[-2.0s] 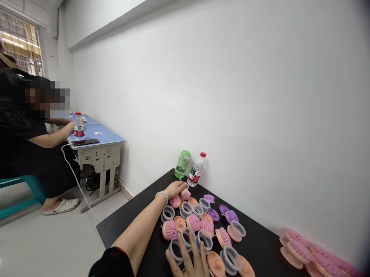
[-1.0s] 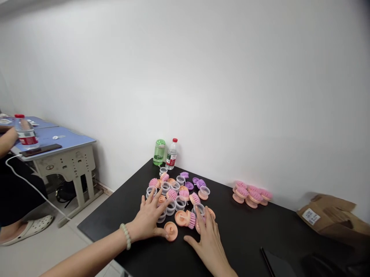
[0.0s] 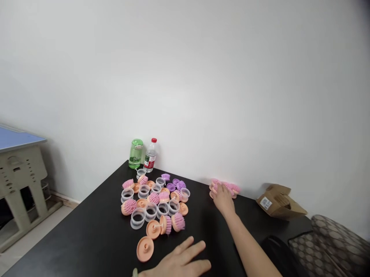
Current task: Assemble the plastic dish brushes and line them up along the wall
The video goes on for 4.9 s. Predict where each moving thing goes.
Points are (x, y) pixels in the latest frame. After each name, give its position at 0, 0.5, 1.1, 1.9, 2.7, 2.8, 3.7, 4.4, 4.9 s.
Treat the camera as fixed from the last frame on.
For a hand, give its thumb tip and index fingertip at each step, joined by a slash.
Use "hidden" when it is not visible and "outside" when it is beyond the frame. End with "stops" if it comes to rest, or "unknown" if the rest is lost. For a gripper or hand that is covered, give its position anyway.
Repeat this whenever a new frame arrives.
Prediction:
pink bristle brush head: (215, 187) (211, 191) (200, 223) (193, 234) (196, 238) (195, 237) (205, 247) (205, 232) hidden
clear plastic ring: hidden hidden (191, 226) (183, 236) (184, 237) (184, 236) (183, 248) (183, 226) (187, 227)
peach round lid: hidden hidden hidden hidden hidden hidden (189, 262) (206, 247) (208, 240)
left hand: outside/(209, 267) outside/(196, 273) (194, 256)/(193, 220) (191, 245)/(184, 234) (190, 242)/(185, 234) (189, 241)/(184, 232) (188, 261)/(182, 235) (191, 236)/(188, 219) (195, 240)/(187, 221)
right hand: (215, 192)/(216, 184) (212, 193)/(209, 187) (195, 225)/(193, 214) (190, 238)/(183, 225) (188, 250)/(186, 227) (189, 252)/(188, 224) (196, 253)/(199, 241) (195, 233)/(197, 213) (189, 240)/(190, 219)

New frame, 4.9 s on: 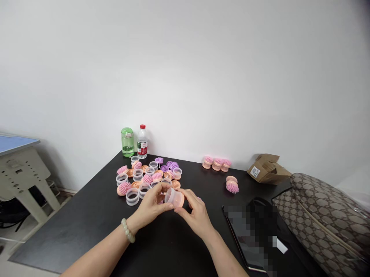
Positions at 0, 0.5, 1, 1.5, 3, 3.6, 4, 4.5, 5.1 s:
clear plastic ring: (171, 197) (165, 191) (171, 212) (169, 212) (166, 214) stops
peach round lid: (179, 200) (182, 206) (185, 206) (181, 226) stops
pink bristle brush head: (232, 187) (232, 187) (232, 187) (232, 187) (196, 184) (167, 196) (167, 191) (167, 190) (165, 193)
clear plastic ring: (232, 182) (232, 182) (232, 182) (232, 182) (191, 179) (181, 189) (171, 200) (175, 197) (174, 199)
peach round lid: (232, 178) (232, 178) (232, 178) (232, 178) (187, 176) (181, 189) (174, 204) (180, 199) (179, 203)
left hand: (176, 205)/(172, 192) (160, 182)/(163, 197) (173, 216)/(176, 205) (175, 233)/(174, 204) (175, 213)/(176, 189) (168, 204)/(171, 186) (174, 204)/(166, 183) (170, 194)/(166, 183) (169, 191)/(166, 192)
right hand: (174, 207)/(174, 191) (183, 206)/(175, 202) (184, 213)/(184, 208) (195, 214)/(189, 192) (195, 182)/(195, 177) (169, 211)/(174, 188) (163, 215)/(170, 191) (167, 207)/(172, 189) (167, 208)/(173, 195)

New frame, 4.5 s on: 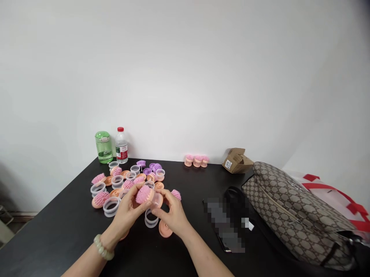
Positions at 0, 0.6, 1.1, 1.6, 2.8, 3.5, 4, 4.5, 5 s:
pink bristle brush head: (145, 195) (143, 198) (144, 196) (144, 195) (144, 196) (143, 195) (134, 189) (133, 194) (126, 255)
clear plastic ring: (153, 200) (152, 202) (153, 199) (154, 199) (155, 200) (154, 201) (156, 200) (159, 193) (150, 200)
peach round lid: (158, 202) (157, 205) (157, 202) (159, 200) (159, 202) (158, 202) (162, 201) (165, 197) (156, 203)
left hand: (151, 198)/(147, 187) (150, 195)/(148, 197) (152, 196)/(148, 190) (152, 197)/(148, 187) (152, 197)/(149, 192) (151, 195)/(148, 192) (139, 184)/(137, 194) (140, 196)/(140, 184) (154, 211)/(154, 190)
right hand: (150, 212)/(154, 192) (150, 213)/(155, 199) (151, 209)/(154, 193) (150, 210)/(157, 191) (155, 206)/(158, 196) (150, 210)/(156, 193) (165, 203)/(161, 200) (159, 201)/(166, 191) (152, 209)/(158, 197)

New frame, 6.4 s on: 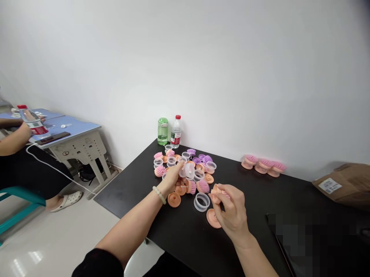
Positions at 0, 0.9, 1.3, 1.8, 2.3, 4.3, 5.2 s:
clear plastic ring: (187, 170) (149, 186) (145, 184) stops
peach round lid: (217, 194) (159, 196) (156, 189) stops
pink bristle brush head: (250, 159) (250, 159) (250, 159) (250, 159) (250, 159) (243, 165) (190, 263)
clear plastic ring: hidden (246, 164) (246, 164) (246, 164) (246, 164) (236, 168) (175, 264)
peach round lid: hidden (245, 167) (245, 167) (245, 167) (245, 167) (231, 169) (167, 271)
left hand: (186, 159)/(187, 174) (146, 199)/(149, 182) (95, 213)/(99, 204) outside/(117, 272) unknown
right hand: (214, 194)/(213, 191) (161, 203)/(157, 195) (158, 248)/(153, 229) (163, 242)/(154, 227) (158, 244)/(160, 224) (234, 164)/(241, 160) outside/(179, 245)

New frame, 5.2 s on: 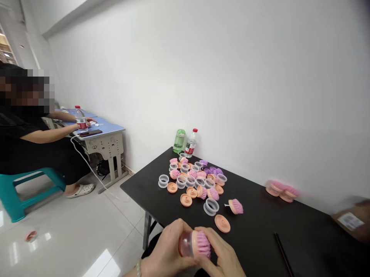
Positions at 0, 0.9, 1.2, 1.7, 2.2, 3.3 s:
pink bristle brush head: (201, 245) (200, 223) (200, 218) (201, 209) stops
clear plastic ring: (188, 245) (179, 268) (177, 234) (179, 223) (181, 230) (189, 207)
peach round lid: (182, 245) (165, 270) (180, 245) (186, 230) (191, 247) (206, 224)
left hand: (202, 265)/(189, 241) (168, 265)/(188, 274) (175, 250)/(183, 222) (181, 231)/(180, 215) (180, 216)/(175, 226) (176, 212)/(185, 197)

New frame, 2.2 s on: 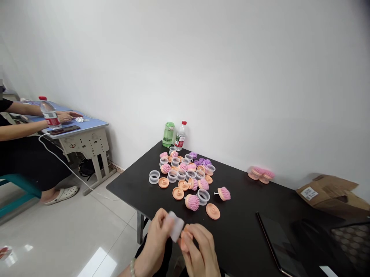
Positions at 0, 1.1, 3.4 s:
clear plastic ring: (175, 226) (180, 200) (180, 200)
peach round lid: (185, 242) (199, 215) (201, 213)
left hand: (173, 213)/(168, 223) (169, 208)/(176, 192) unknown
right hand: (187, 240)/(183, 233) (192, 221)/(195, 209) (196, 238)/(185, 227)

